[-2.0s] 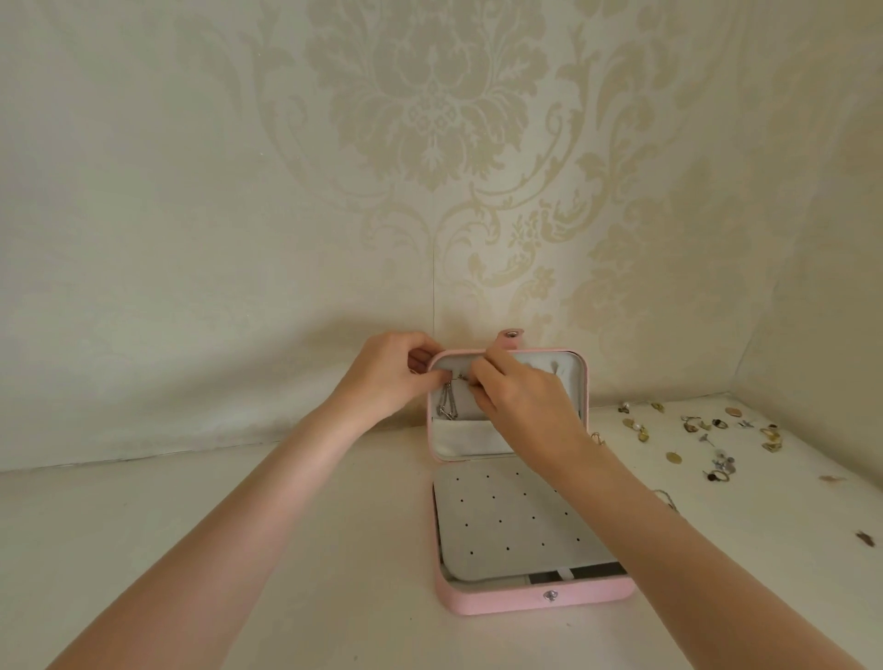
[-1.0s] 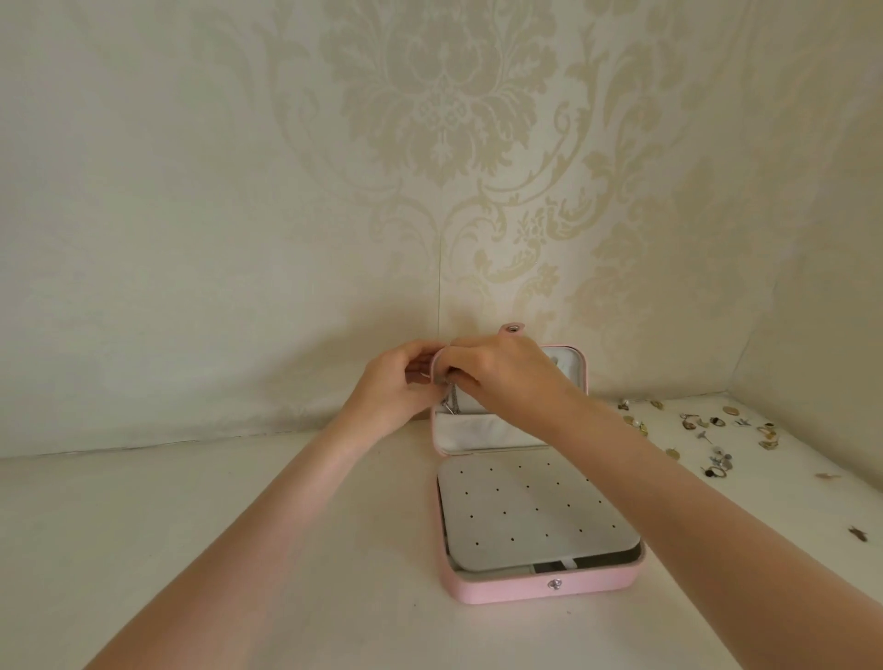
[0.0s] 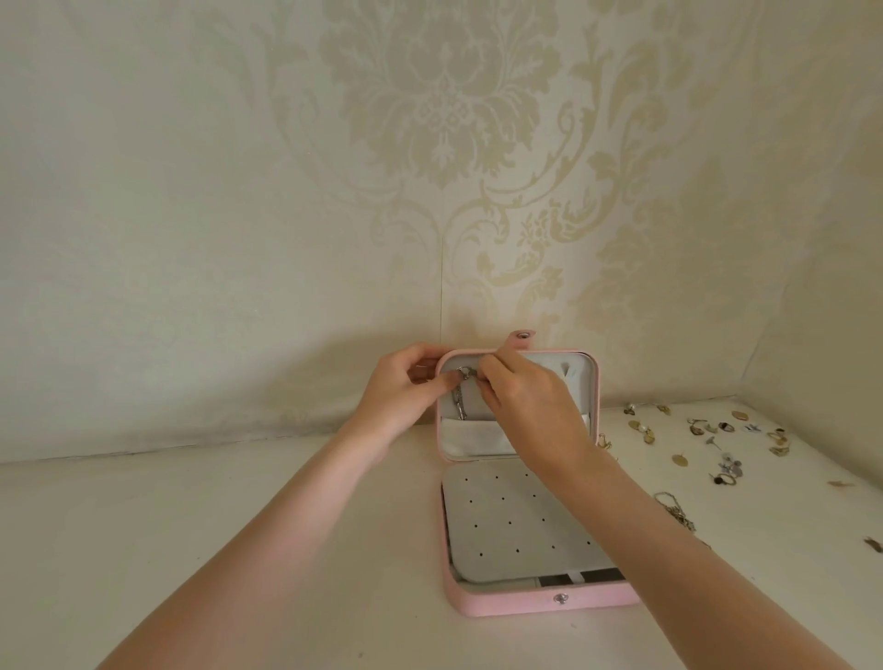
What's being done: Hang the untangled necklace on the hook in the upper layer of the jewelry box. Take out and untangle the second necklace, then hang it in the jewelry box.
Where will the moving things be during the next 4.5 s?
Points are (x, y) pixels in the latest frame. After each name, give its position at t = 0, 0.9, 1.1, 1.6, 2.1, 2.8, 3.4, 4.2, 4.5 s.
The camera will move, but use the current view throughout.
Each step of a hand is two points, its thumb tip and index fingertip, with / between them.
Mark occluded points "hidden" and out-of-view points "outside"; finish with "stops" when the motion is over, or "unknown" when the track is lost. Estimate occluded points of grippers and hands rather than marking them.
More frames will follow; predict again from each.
pink jewelry box: (526, 481) (473, 436) (475, 433) (474, 425) stops
dark silver chain necklace: (459, 394) (424, 367) stops
thin silver chain necklace: (673, 508) (673, 508) (673, 508) (673, 508) (678, 523) (737, 457) (660, 433) (658, 357) (662, 361)
left hand: (458, 370)/(463, 353) (417, 347)/(406, 326) (400, 344)/(395, 323) (561, 418)/(582, 417) (639, 481)/(663, 487) (710, 453)/(740, 451) (656, 419)/(652, 418) (638, 350)/(642, 352) (658, 345)/(655, 347)
right hand: (501, 403)/(489, 387) (442, 396)/(434, 378) (459, 393)/(439, 377) (641, 429)/(642, 447) (670, 507)/(684, 493) (725, 403)/(740, 411) (648, 440)/(644, 438) (658, 356)/(656, 361) (659, 361)/(647, 357)

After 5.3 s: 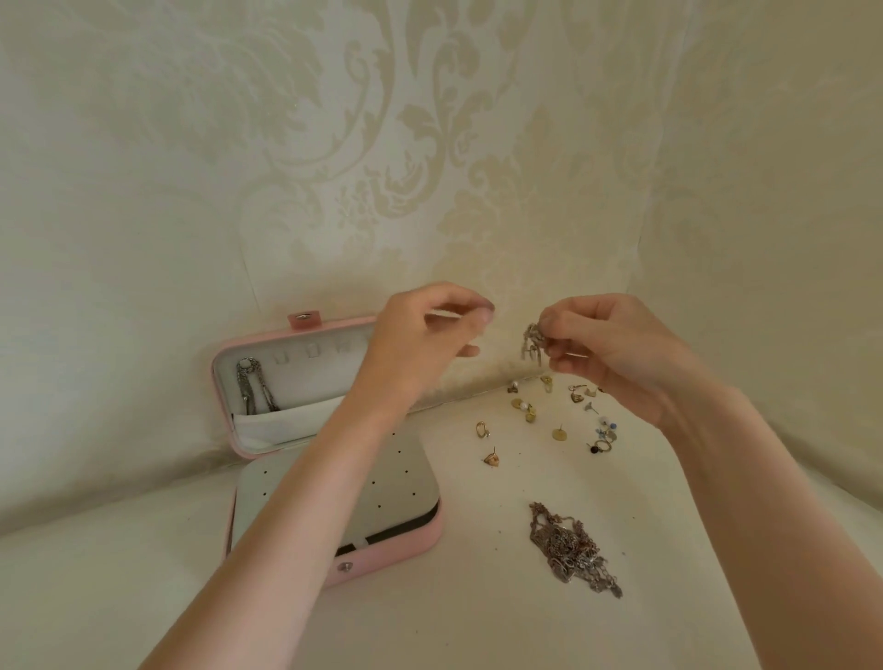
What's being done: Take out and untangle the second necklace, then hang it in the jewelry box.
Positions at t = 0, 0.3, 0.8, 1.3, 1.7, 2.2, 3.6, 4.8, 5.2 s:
thin silver chain necklace: (533, 343) (529, 351) (548, 333) (528, 327) (508, 339) (525, 348) (510, 335) (515, 339) (525, 323)
left hand: (493, 309)/(498, 304) (530, 339)/(528, 337) (535, 328)/(529, 328) (518, 323)/(524, 323) (508, 315)/(508, 312) (531, 341)/(531, 338) (498, 319)/(519, 323) (515, 327)/(519, 325) (528, 339)/(525, 321)
right hand: (529, 330)/(528, 337) (526, 333)/(530, 310) (546, 317)/(562, 308) (535, 312)/(541, 291) (516, 356)/(502, 343) (522, 327)/(520, 348) (524, 306)/(523, 309) (510, 338)/(516, 343) (531, 322)/(527, 329)

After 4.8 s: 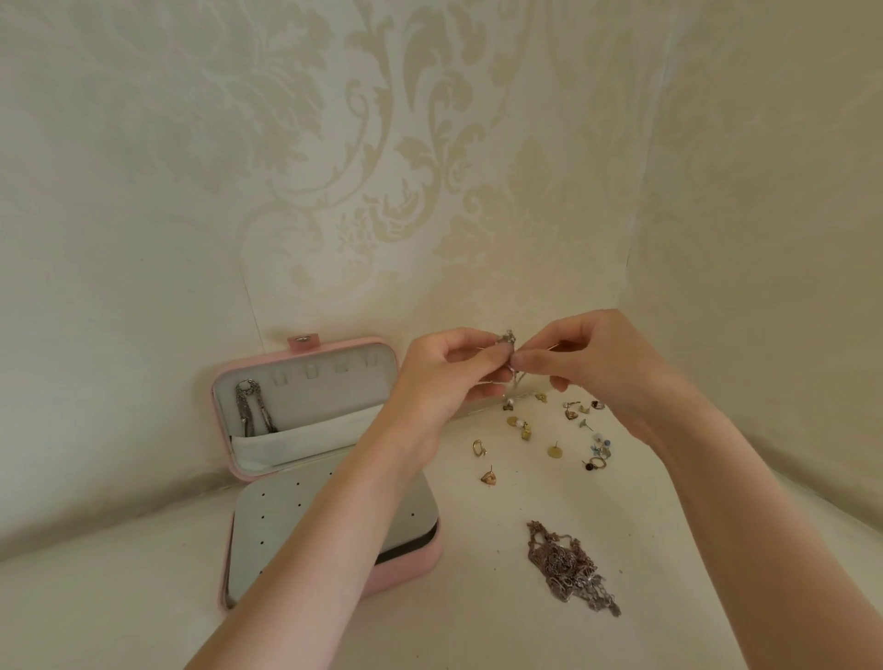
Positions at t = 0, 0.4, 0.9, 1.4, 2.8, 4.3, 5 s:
thin silver chain necklace: (510, 361) (520, 346) (517, 368) (495, 360) (499, 362) (520, 389) (522, 393)
left hand: (510, 348)/(514, 346) (523, 361)/(520, 343) (506, 372)/(528, 377) (504, 336)/(510, 344) (481, 326)/(489, 323) (509, 366)/(515, 350) (525, 362)/(526, 363)
right hand: (506, 359)/(511, 364) (526, 344)/(522, 351) (545, 309)/(554, 318) (515, 335)/(509, 334) (508, 365)/(500, 358) (513, 368)/(511, 374) (517, 362)/(517, 355)

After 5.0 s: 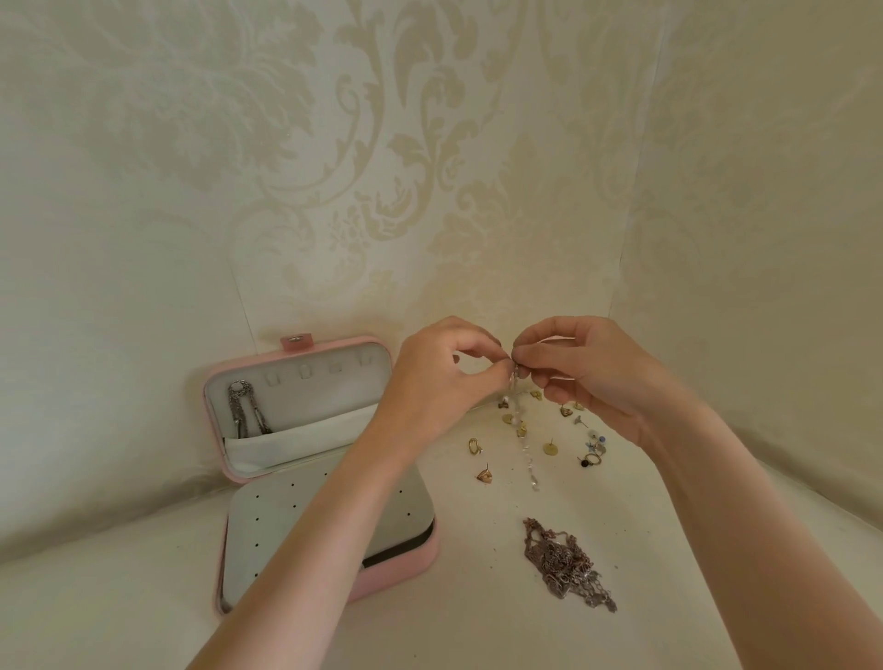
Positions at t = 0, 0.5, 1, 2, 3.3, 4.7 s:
thin silver chain necklace: (517, 391) (506, 381) (514, 393) (523, 386) (485, 371) (502, 381)
left hand: (519, 359)/(520, 360) (498, 344)/(507, 357) (512, 363)/(520, 375) (519, 381)/(516, 385) (484, 340)/(480, 346) (478, 327)/(477, 331)
right hand: (512, 360)/(512, 353) (511, 351)/(499, 349) (512, 371)/(519, 376) (528, 352)/(535, 367) (506, 366)/(495, 363) (507, 408)/(508, 398)

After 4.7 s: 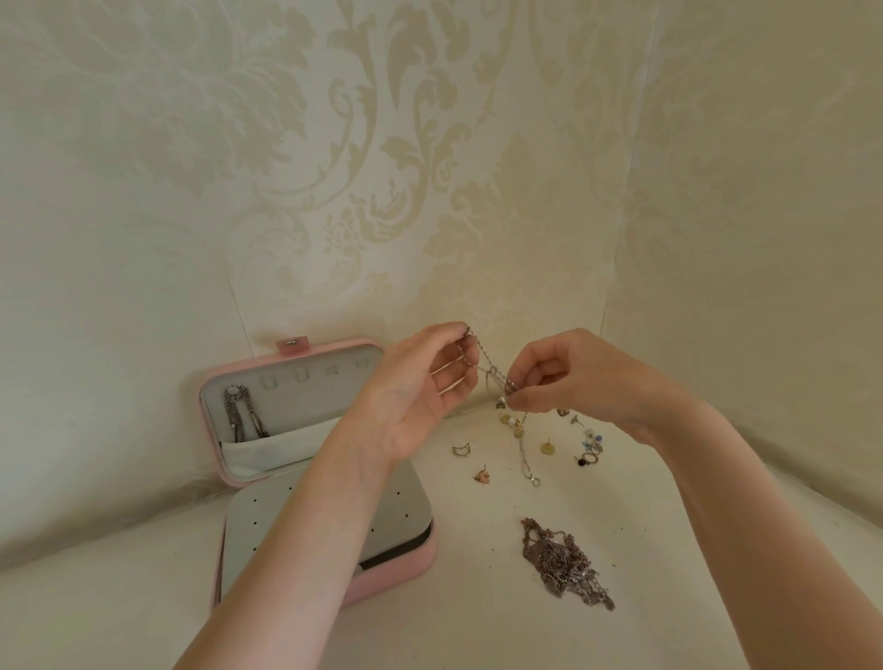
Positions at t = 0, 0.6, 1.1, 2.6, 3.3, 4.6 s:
pink jewelry box: (310, 474) (310, 474) (310, 474) (310, 474) (310, 474) (293, 485)
thin silver chain necklace: (498, 381) (480, 397) (482, 376) (365, 382) (242, 394) (254, 375)
left hand: (474, 328)/(472, 332) (487, 325)/(490, 326) (499, 318)/(505, 317) (369, 282)/(387, 289) (241, 423)/(250, 405) (242, 373)/(236, 401)
right hand: (503, 409)/(504, 398) (494, 413)/(494, 415) (484, 369)/(472, 360) (355, 345)/(312, 347) (257, 334)/(257, 338) (288, 356)/(311, 392)

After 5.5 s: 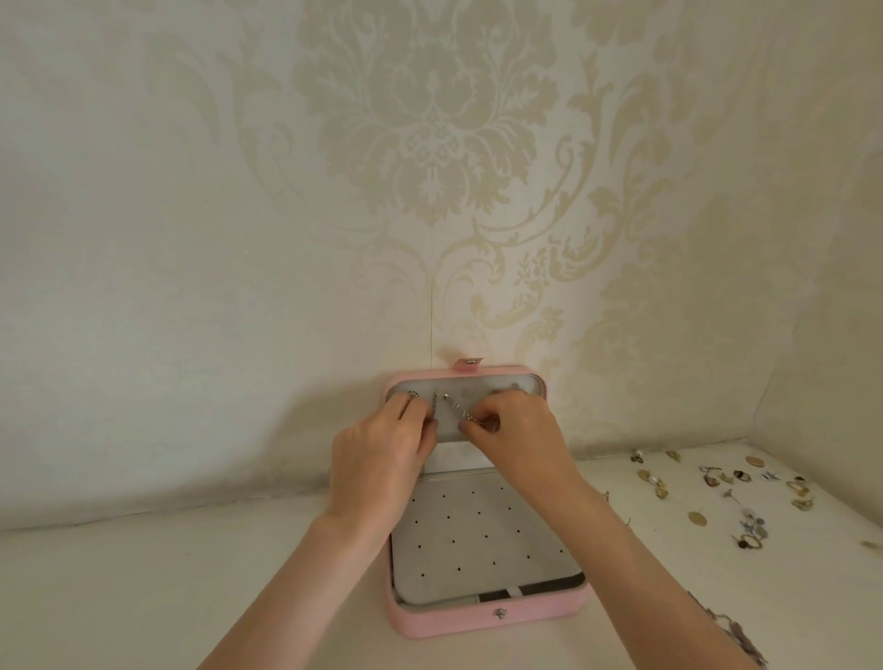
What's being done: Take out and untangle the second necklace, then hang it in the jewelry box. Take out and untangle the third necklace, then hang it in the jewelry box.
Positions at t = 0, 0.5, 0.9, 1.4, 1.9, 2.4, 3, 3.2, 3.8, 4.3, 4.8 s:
thin silver chain necklace: (453, 406) (440, 422) (439, 422) (438, 429) (442, 425) (443, 424) (458, 427) stops
silver pendant necklace: (702, 618) (702, 618) (702, 618) (702, 618) (702, 618) (702, 618) (702, 618) (698, 625) (773, 543) (766, 512) (676, 515)
left hand: (427, 415)/(416, 429) (409, 467)/(413, 456) (416, 470)/(412, 460) (416, 471)/(414, 461) (419, 471)/(415, 460) (420, 477)/(416, 466) (656, 531)/(667, 515) (689, 561)/(694, 539) (774, 533)/(789, 534) (717, 510)/(745, 524) (663, 453)/(687, 475)
right hand: (463, 414)/(475, 429) (430, 450)/(447, 467) (448, 442)/(445, 442) (441, 400)/(438, 399) (448, 448)/(443, 444) (464, 425)/(447, 428) (693, 566)/(703, 570) (682, 592)/(679, 592) (759, 476)/(771, 488) (793, 387)/(813, 408) (736, 423)/(737, 435)

